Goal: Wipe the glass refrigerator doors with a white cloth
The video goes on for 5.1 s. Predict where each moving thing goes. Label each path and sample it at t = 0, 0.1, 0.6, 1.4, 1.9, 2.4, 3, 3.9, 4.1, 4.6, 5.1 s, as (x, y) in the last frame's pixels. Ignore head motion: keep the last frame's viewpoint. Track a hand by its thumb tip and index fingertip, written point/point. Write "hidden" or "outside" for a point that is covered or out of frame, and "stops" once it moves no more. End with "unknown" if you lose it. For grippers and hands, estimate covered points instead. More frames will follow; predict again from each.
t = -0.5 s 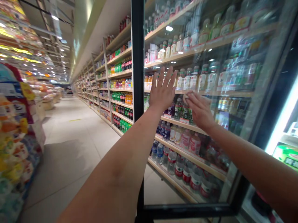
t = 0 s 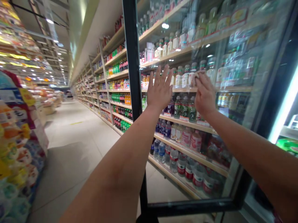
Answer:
white cloth: (199, 77) (200, 81) (200, 69) (195, 74) (200, 76) (199, 77) (212, 62) (194, 64) (187, 68) (195, 69) (196, 68)
left hand: (170, 86)/(173, 69) (171, 86)/(173, 69) (173, 87)/(175, 68) (172, 87)/(173, 69) (171, 85)/(173, 69) (171, 87)/(172, 70) (173, 98)/(174, 71) (174, 94)/(174, 70) (173, 88)/(173, 70) (177, 93)/(175, 68) (173, 64)/(176, 46)
right hand: (195, 92)/(189, 80) (195, 93)/(189, 80) (192, 77)/(190, 62) (187, 87)/(185, 72) (195, 88)/(193, 74) (195, 89)/(190, 76) (202, 70)/(201, 57) (187, 75)/(181, 63) (185, 77)/(177, 68) (192, 79)/(185, 69) (193, 79)/(186, 68)

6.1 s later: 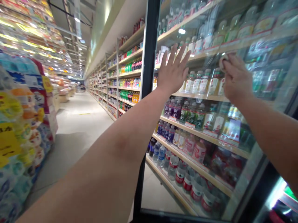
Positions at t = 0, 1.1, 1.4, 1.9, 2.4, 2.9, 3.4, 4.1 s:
white cloth: (227, 62) (233, 67) (205, 86) (247, 72) (227, 61) (217, 59) (227, 54) (204, 72)
left hand: (190, 70)/(194, 48) (187, 70)/(192, 50) (188, 70)/(195, 49) (188, 69)/(193, 50) (189, 80)/(197, 49) (190, 83)/(196, 49) (190, 85)/(197, 49) (189, 85)/(196, 50)
right hand: (223, 75)/(215, 63) (229, 78)/(223, 66) (207, 94)/(197, 87) (239, 81)/(238, 65) (222, 70)/(218, 57) (211, 67)/(207, 56) (221, 63)/(220, 50) (196, 84)/(193, 70)

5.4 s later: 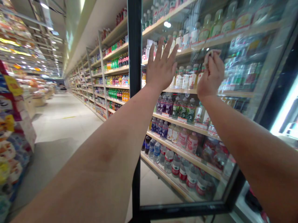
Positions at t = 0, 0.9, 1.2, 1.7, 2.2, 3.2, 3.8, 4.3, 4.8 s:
white cloth: (211, 58) (203, 65) (211, 63) (202, 63) (196, 69) (194, 61) (202, 54) (208, 49) (178, 64)
left hand: (178, 74)/(182, 44) (176, 67)/(181, 44) (180, 75)/(182, 43) (182, 79)/(182, 45) (179, 78)/(182, 44) (175, 77)/(188, 41) (176, 74)/(189, 43) (176, 75)/(188, 41) (177, 78)/(193, 45)
right hand: (207, 66)/(205, 53) (203, 76)/(196, 64) (206, 73)/(202, 60) (200, 73)/(194, 60) (192, 80)/(190, 63) (192, 69)/(186, 59) (198, 64)/(193, 51) (205, 59)/(202, 44) (192, 46)/(192, 31)

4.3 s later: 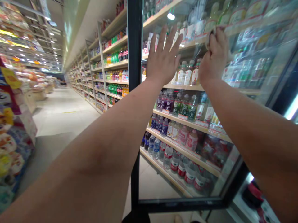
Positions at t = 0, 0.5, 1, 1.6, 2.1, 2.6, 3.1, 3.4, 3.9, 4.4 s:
white cloth: (215, 39) (182, 55) (186, 55) (197, 59) (200, 58) (201, 86) (200, 80) (189, 31) (195, 40) (203, 54)
left hand: (178, 68)/(195, 28) (179, 72)/(200, 33) (181, 69)/(193, 64) (195, 79)/(207, 64) (189, 66)/(203, 60) (190, 88)/(204, 85) (189, 87)/(202, 82) (183, 52)/(195, 40) (189, 58)/(202, 49) (192, 71)/(208, 65)
right hand: (211, 50)/(208, 33) (198, 34)/(198, 16) (222, 69)/(227, 53) (224, 74)/(225, 56) (223, 76)/(226, 58) (221, 79)/(226, 59) (223, 78)/(227, 59) stops

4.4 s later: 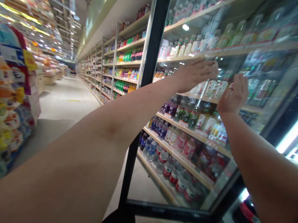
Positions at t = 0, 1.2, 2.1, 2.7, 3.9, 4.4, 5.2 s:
white cloth: (212, 68) (206, 61) (207, 80) (206, 74) (211, 60) (214, 68) (207, 72)
left hand: (200, 81)/(215, 78) (194, 77)/(211, 68) (194, 94)/(208, 92) (194, 87)/(211, 79) (199, 76)/(214, 65) (203, 87)/(222, 71) (188, 90)/(209, 66)
right hand: (228, 91)/(235, 75) (225, 89)/(231, 73) (220, 89)/(220, 73) (220, 89)/(222, 74) (220, 89)/(222, 74) (221, 89)/(223, 75) (189, 82)/(198, 64)

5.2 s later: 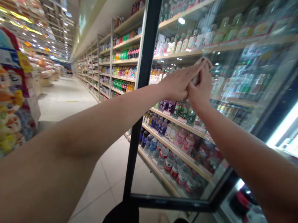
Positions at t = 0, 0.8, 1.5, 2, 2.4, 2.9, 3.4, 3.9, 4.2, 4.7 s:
white cloth: (201, 69) (175, 102) (187, 80) (215, 66) (235, 71) (246, 94) (245, 78) (194, 97) (226, 108) (188, 90)
left hand: (184, 88)/(203, 64) (177, 70)/(184, 49) (178, 71)/(181, 51) stops
right hand: (185, 80)/(193, 61) (171, 117)/(166, 104) (183, 92)/(180, 78) (203, 76)/(211, 62) (223, 82)/(230, 67) (233, 98)/(247, 86) (228, 83)/(234, 70) (192, 108)/(187, 95) (219, 116)/(221, 102) (184, 103)/(182, 88)

